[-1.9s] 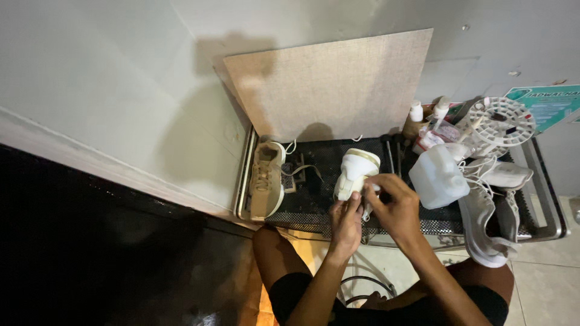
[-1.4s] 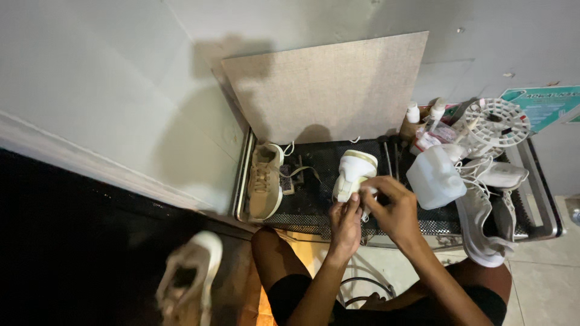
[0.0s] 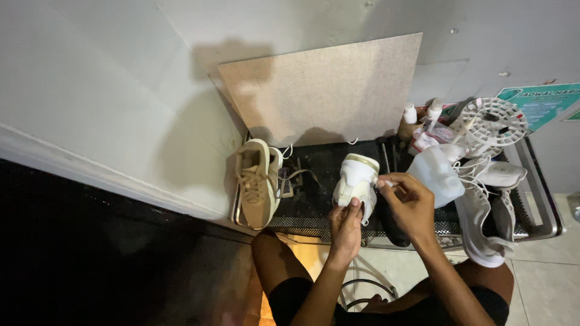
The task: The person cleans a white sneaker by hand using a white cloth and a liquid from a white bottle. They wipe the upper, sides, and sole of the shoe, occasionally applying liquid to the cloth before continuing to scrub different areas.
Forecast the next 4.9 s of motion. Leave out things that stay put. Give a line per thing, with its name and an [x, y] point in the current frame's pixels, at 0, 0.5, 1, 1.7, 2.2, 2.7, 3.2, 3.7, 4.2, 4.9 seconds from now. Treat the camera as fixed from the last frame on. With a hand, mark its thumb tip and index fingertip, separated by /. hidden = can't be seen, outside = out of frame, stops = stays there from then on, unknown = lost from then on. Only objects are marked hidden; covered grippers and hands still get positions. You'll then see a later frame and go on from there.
small white cloth: [381, 184] [375, 187] [365, 188] [372, 182] [369, 183] [369, 182] [366, 186] [365, 186] [367, 184] [359, 185]
right hand: [378, 184]/[380, 179] [368, 186]/[366, 181] [357, 190]/[356, 185] [366, 184]/[366, 180] [364, 182]/[365, 182] [364, 180]/[363, 180] [359, 185]/[357, 183] [358, 185]/[356, 183] [361, 184]/[359, 183] [356, 189]/[352, 185]

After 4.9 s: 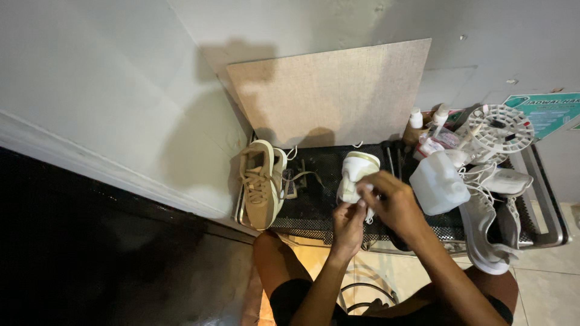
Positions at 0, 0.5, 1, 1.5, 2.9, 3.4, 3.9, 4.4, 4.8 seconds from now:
white sneaker: [356, 179] [354, 179] [364, 196] [363, 192] [360, 205] stops
small white cloth: [365, 187] [368, 183] [387, 179] [387, 175] [381, 195] [386, 190] [391, 184] [388, 190] [379, 197]
left hand: [366, 198]/[366, 191] [359, 200]/[360, 193] [341, 179]/[349, 179] [363, 168]/[367, 169] [374, 168]/[368, 184] stops
right hand: [362, 192]/[358, 187] [366, 185]/[362, 182] [381, 183]/[385, 172] [382, 185]/[383, 173] [377, 195]/[377, 189] [381, 188]/[382, 183] [389, 186]/[390, 182] [384, 189]/[385, 185] [375, 199]/[377, 192]

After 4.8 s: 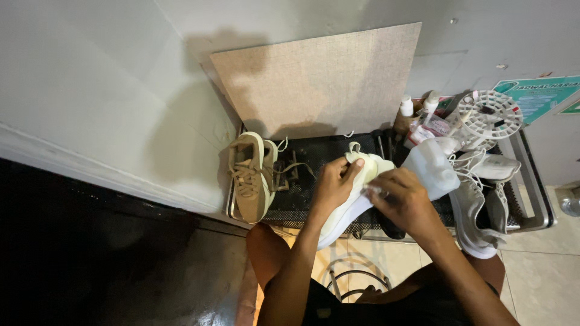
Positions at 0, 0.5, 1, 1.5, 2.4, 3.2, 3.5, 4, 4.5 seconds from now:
white sneaker: [352, 197] [352, 195] [350, 195] [349, 197] [358, 183] [357, 185] [357, 185] [355, 181] [349, 193]
small white cloth: [371, 189] [382, 173] [369, 182] [368, 185] [395, 166] [379, 175] [375, 169] [382, 171] [370, 180]
left hand: [362, 160]/[358, 176] [361, 159]/[357, 174] [359, 160]/[356, 174] [358, 161]/[356, 174] [363, 171]/[357, 164] [361, 171]/[362, 176] [368, 175]/[365, 179] [361, 172]/[358, 173] [348, 159]/[352, 159]
right hand: [367, 191]/[368, 184] [381, 175]/[380, 171] [367, 184]/[367, 178] [366, 185]/[366, 178] [390, 166]/[396, 160] [377, 177]/[378, 170] [377, 171]/[373, 165] [379, 173]/[378, 168] [368, 179]/[366, 173]

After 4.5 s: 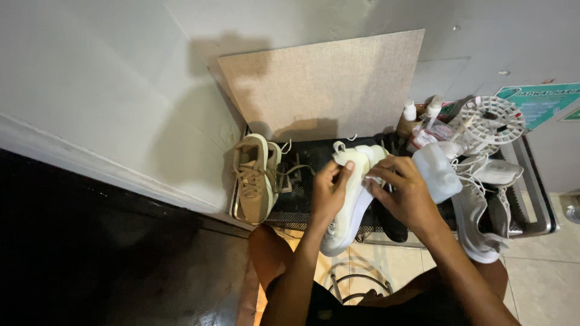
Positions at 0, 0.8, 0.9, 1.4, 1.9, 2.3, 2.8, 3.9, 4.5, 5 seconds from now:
small white cloth: [373, 181] [361, 186] [360, 188] [364, 182] [363, 177] [356, 189] [361, 180] [375, 169] [359, 175] [361, 177]
left hand: [351, 161]/[355, 161] [345, 156]/[350, 158] [346, 157]/[350, 158] [346, 157]/[348, 155] [342, 157]/[345, 155] [335, 154]/[339, 151] [350, 159]/[349, 156] [327, 169]/[331, 176] [342, 171]/[345, 183] [348, 172]/[351, 187]
right hand: [371, 181]/[370, 175] [361, 185]/[361, 181] [358, 189]/[358, 184] [363, 185]/[366, 181] [363, 179]/[364, 173] [352, 190]/[352, 184] [361, 181]/[363, 173] [371, 172]/[370, 170] [358, 177]/[358, 172] [365, 182]/[360, 174]

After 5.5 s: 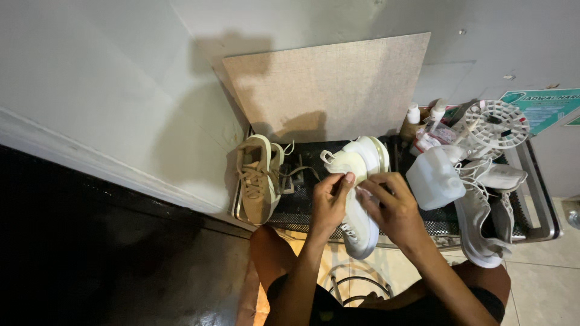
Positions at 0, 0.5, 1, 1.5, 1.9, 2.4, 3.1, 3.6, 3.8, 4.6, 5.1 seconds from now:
white sneaker: [358, 194] [358, 197] [359, 198] [358, 196] [357, 190] [354, 194] [357, 189] [357, 176] [358, 174] [346, 177] [336, 172]
small white cloth: [362, 189] [367, 182] [369, 181] [383, 175] [372, 173] [372, 182] [376, 181] [372, 175] [375, 175] [393, 166] [387, 181]
left hand: [352, 171]/[355, 188] [355, 174]/[356, 192] [357, 174]/[357, 192] [350, 169]/[353, 174] [353, 171]/[361, 170] [351, 174]/[361, 173] [357, 178]/[366, 177] [362, 179]/[367, 179] [361, 181]/[364, 177] [333, 166]/[337, 162] [292, 156]/[301, 151]
right hand: [362, 191]/[359, 186] [371, 183]/[368, 177] [370, 182]/[369, 178] [379, 175]/[381, 175] [369, 174]/[371, 172] [370, 184]/[367, 179] [370, 183]/[367, 175] [369, 176]/[366, 170] [371, 177]/[368, 171] [391, 166]/[391, 165] [392, 179]/[386, 181]

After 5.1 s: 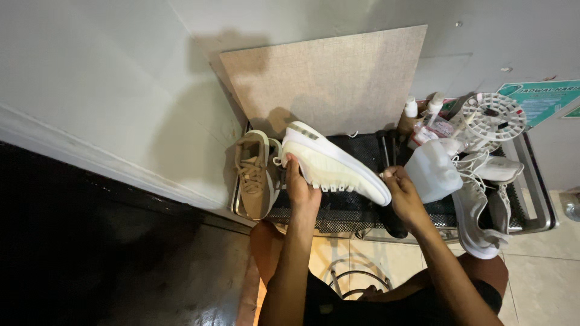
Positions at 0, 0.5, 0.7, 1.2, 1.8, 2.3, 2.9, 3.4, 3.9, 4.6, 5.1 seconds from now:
white sneaker: [333, 167] [339, 165] [341, 165] [346, 167] [350, 172] [342, 175] [340, 196] [346, 199] [349, 197] [350, 199] [355, 192]
small white cloth: [384, 175] [389, 174] [394, 169] [408, 161] [414, 147] [379, 169] [366, 191] [363, 193] [363, 194] [364, 198] [413, 175]
left hand: [289, 151]/[298, 146] [317, 161]/[308, 162] [317, 159]/[311, 159] [290, 163]/[307, 155] [334, 193]/[302, 157] [336, 202]/[304, 178] [340, 220]/[309, 202] [344, 224]/[314, 201] [345, 223]/[316, 202] [347, 224]/[317, 203] [351, 220]/[322, 198]
right hand: [390, 172]/[384, 174] [391, 171]/[387, 171] [398, 168]/[394, 168] [409, 163]/[410, 163] [415, 145]/[411, 145] [375, 172]/[379, 165] [362, 192]/[367, 184] [360, 197]/[364, 188] [360, 197]/[362, 191] [364, 201]/[364, 196] [414, 179]/[414, 173]

